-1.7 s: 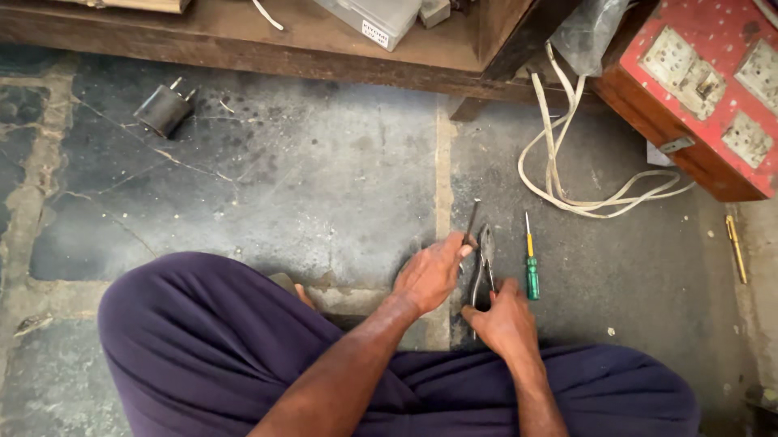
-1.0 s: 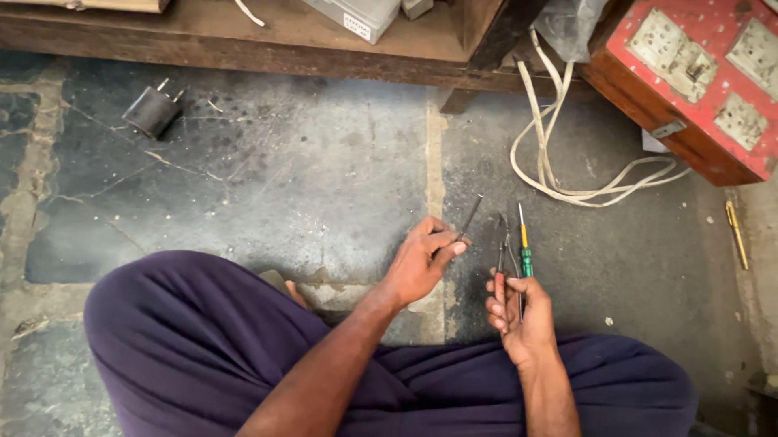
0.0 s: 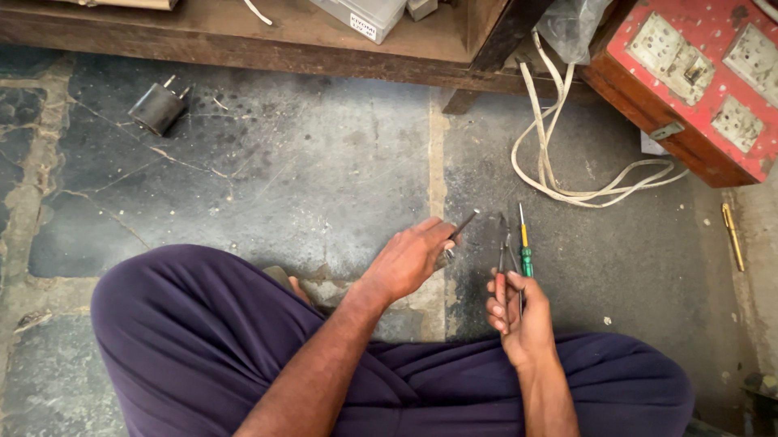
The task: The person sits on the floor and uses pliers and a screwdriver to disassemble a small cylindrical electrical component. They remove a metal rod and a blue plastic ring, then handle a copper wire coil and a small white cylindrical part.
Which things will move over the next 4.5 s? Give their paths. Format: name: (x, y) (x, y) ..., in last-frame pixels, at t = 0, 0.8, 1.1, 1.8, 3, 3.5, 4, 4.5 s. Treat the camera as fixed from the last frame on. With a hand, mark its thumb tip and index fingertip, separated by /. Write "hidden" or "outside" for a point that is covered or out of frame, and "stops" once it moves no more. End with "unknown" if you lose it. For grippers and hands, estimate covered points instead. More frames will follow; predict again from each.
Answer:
red-handled pliers: (507, 246) (528, 259) (493, 267) (594, 304) (506, 220) (502, 259) (505, 258) (497, 289)
thin metal rod: (464, 225) (470, 248) (459, 250) (471, 247) (460, 255) (464, 269) hidden hidden
metal cylinder with blue ring: (446, 254) (439, 264) (440, 264) (441, 265) (438, 268) (438, 258) hidden hidden
left hand: (446, 244)/(454, 236) (433, 257)/(455, 241) (430, 258)/(454, 246) (428, 263)/(451, 246) (444, 264)/(452, 246) (443, 273)/(439, 245) (450, 264)/(447, 250) (452, 259)/(450, 251)
right hand: (514, 278)/(496, 274) (515, 312)/(558, 264) (506, 306)/(543, 265) (518, 314)/(572, 291) (480, 250)/(493, 233) (481, 281)/(498, 268) (487, 295)/(519, 277) (490, 325)/(514, 291)

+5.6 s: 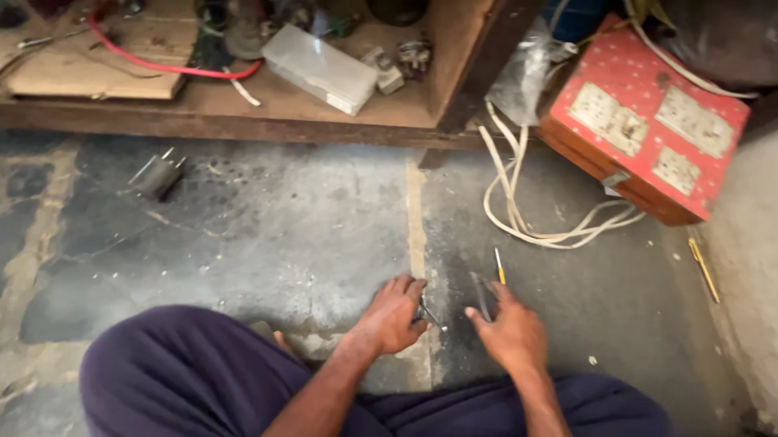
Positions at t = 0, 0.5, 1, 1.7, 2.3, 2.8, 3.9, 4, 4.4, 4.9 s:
red-handled pliers: (483, 297) (463, 288) (463, 288) (463, 288) (463, 288) (463, 288) (467, 289) (466, 288) (468, 296) (508, 291)
thin metal rod: (430, 314) (434, 329) (448, 325) (484, 290) (479, 305) (474, 322) stops
metal cylinder with blue ring: (418, 308) (420, 314) (434, 314) (434, 306) (429, 315) (439, 305) (407, 299) (407, 293) (410, 294) (416, 302)
round silver end cap: hidden hidden hidden hidden (441, 313) (474, 297) (425, 335) stops
left hand: (430, 329)/(426, 285) (419, 321)/(414, 284) (443, 340)/(442, 304) (445, 317)/(431, 288) (435, 338)/(434, 292) (461, 335)/(453, 294) (398, 255)/(420, 281) (398, 258)/(418, 284) (404, 264)/(421, 290) (426, 316)/(404, 282)
right hand: (469, 318)/(494, 292) (428, 343)/(432, 347) (455, 340)/(456, 343) (483, 316)/(474, 316) (443, 334)/(454, 302) (489, 296)/(474, 301) (460, 328)/(483, 302) (459, 337)/(484, 308) (461, 336)/(489, 318) (499, 309)/(487, 305)

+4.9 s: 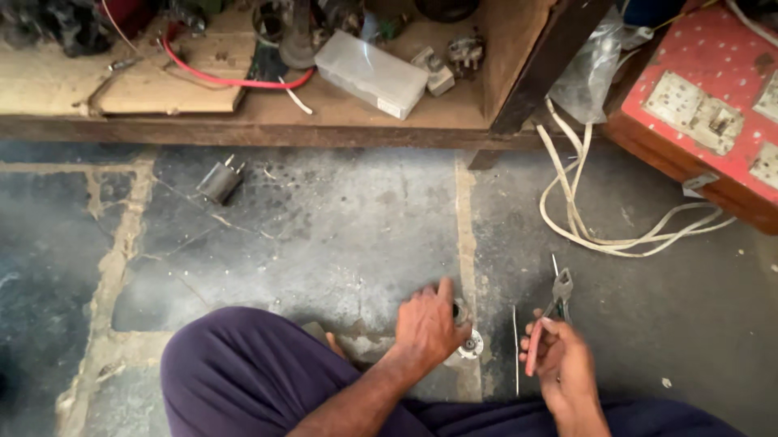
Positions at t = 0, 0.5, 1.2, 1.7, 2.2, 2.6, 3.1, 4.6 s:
red-handled pliers: (560, 301) (526, 298) (496, 309) (474, 317) (481, 315) (463, 315) (466, 315) hidden
metal cylinder with blue ring: (457, 311) (458, 294) (469, 289) (460, 290) (463, 284) (452, 287) (459, 289) (469, 294)
left hand: (467, 325)/(445, 289) (478, 314)/(454, 283) (477, 306)/(463, 261) (472, 304)/(463, 264) (470, 303)/(461, 263) (465, 304)/(460, 265) (467, 305)/(459, 267) (475, 310)/(464, 270)
right hand: (548, 321)/(535, 315) (495, 348)/(533, 305) (500, 369)/(531, 330) (487, 386)/(490, 339) (488, 380)/(500, 334) (476, 386)/(483, 333) (475, 392)/(479, 337) (507, 369)/(522, 363)

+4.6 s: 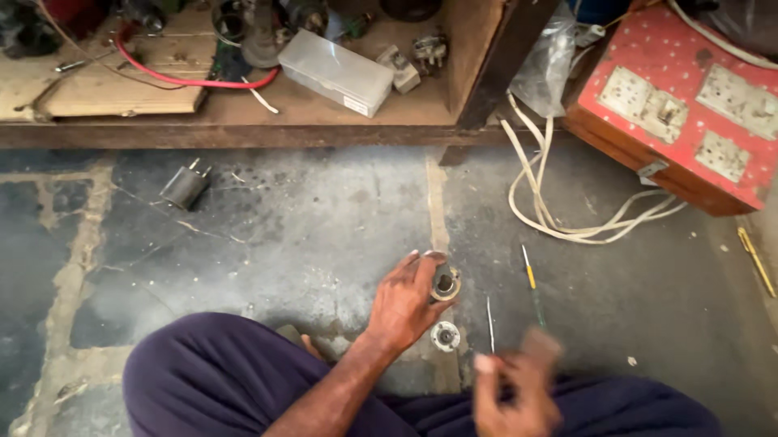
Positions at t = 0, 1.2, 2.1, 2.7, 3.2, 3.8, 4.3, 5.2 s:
red-handled pliers: hidden (468, 312) (452, 306) (442, 301) (518, 272) stops
thin metal rod: (490, 324) (490, 324) (490, 324) (490, 324) (490, 324) (480, 310) (507, 278) (483, 297)
green and yellow screwdriver: (534, 288) (534, 288) (534, 288) (534, 288) (538, 273) (559, 278) stops
left hand: (450, 297)/(438, 258) (445, 298)/(428, 222) (447, 296)/(428, 223) (437, 304)/(430, 227) (455, 290)/(437, 260) (416, 243)/(449, 272) (427, 247)/(451, 277) (432, 254)/(451, 276)
right hand: (483, 351)/(496, 344) (466, 353)/(476, 311) (478, 356)/(503, 335) (450, 372)/(452, 318) (510, 311)/(538, 276) (489, 338)/(496, 315) (489, 305)/(483, 295) (459, 313)/(464, 290)

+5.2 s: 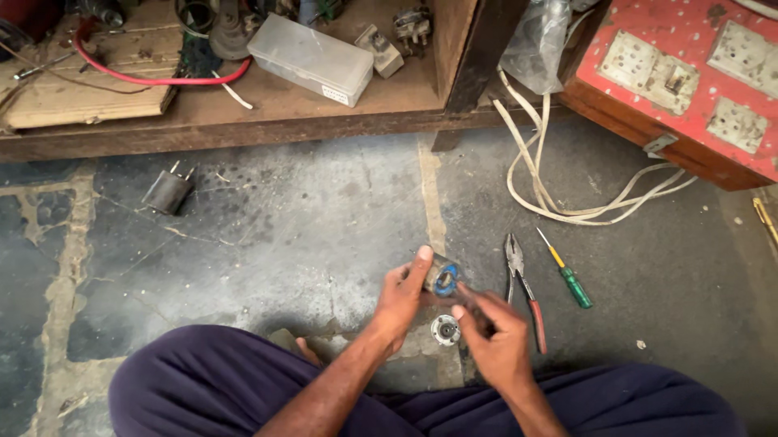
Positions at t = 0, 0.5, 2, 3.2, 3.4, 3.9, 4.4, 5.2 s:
red-handled pliers: (517, 269) (517, 269) (517, 269) (515, 267) (517, 276) (546, 254) (486, 298) (466, 310)
thin metal rod: (474, 307) (473, 279) (485, 297) (423, 280) (428, 283) (445, 305) (436, 308) (441, 311)
metal cylinder with blue ring: (442, 278) (455, 288) (425, 302) (427, 304) (431, 307) hidden hidden hidden
left hand: (425, 251)/(448, 272) (443, 266)/(453, 278) (418, 312)/(434, 282) (437, 281)/(438, 272) (440, 283)/(441, 274) (446, 295)/(451, 284) (444, 293)/(445, 289) (440, 300)/(444, 292)
right hand: (457, 311)/(461, 287) (460, 301)/(476, 276) (483, 301)/(483, 285) (495, 318)/(531, 285) (502, 309)/(524, 302) (522, 316)/(535, 285) (495, 358)/(512, 297) (483, 369)/(493, 309)

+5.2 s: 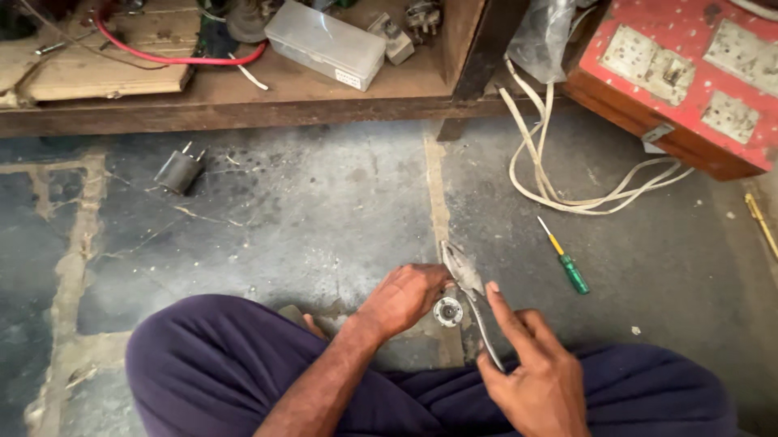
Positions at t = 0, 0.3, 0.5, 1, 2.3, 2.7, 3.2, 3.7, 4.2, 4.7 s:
red-handled pliers: (472, 288) (566, 321) (467, 295) (511, 289) (450, 258) (501, 230) (481, 225) (488, 224) (460, 270) hidden
thin metal rod: (455, 273) (456, 275) (452, 272) (442, 265) hidden (413, 241) (424, 242) (427, 246) (433, 256) (442, 260)
left hand: (446, 281)/(449, 274) (443, 279)/(453, 269) (439, 285)/(446, 278) (435, 278)/(441, 270) (429, 270)/(423, 267) (424, 256)/(422, 251) (426, 257)/(421, 252) (426, 260)/(427, 253) (422, 271)/(425, 264) (427, 279)/(431, 265)
right hand: (487, 342)/(499, 283) (515, 339)/(571, 294) (483, 355)/(493, 294) (502, 344)/(537, 293) (463, 310)/(463, 239) (502, 298)/(532, 226) (487, 297)/(512, 230) (476, 283)/(505, 217) (461, 308)/(470, 244) (488, 314)/(518, 263)

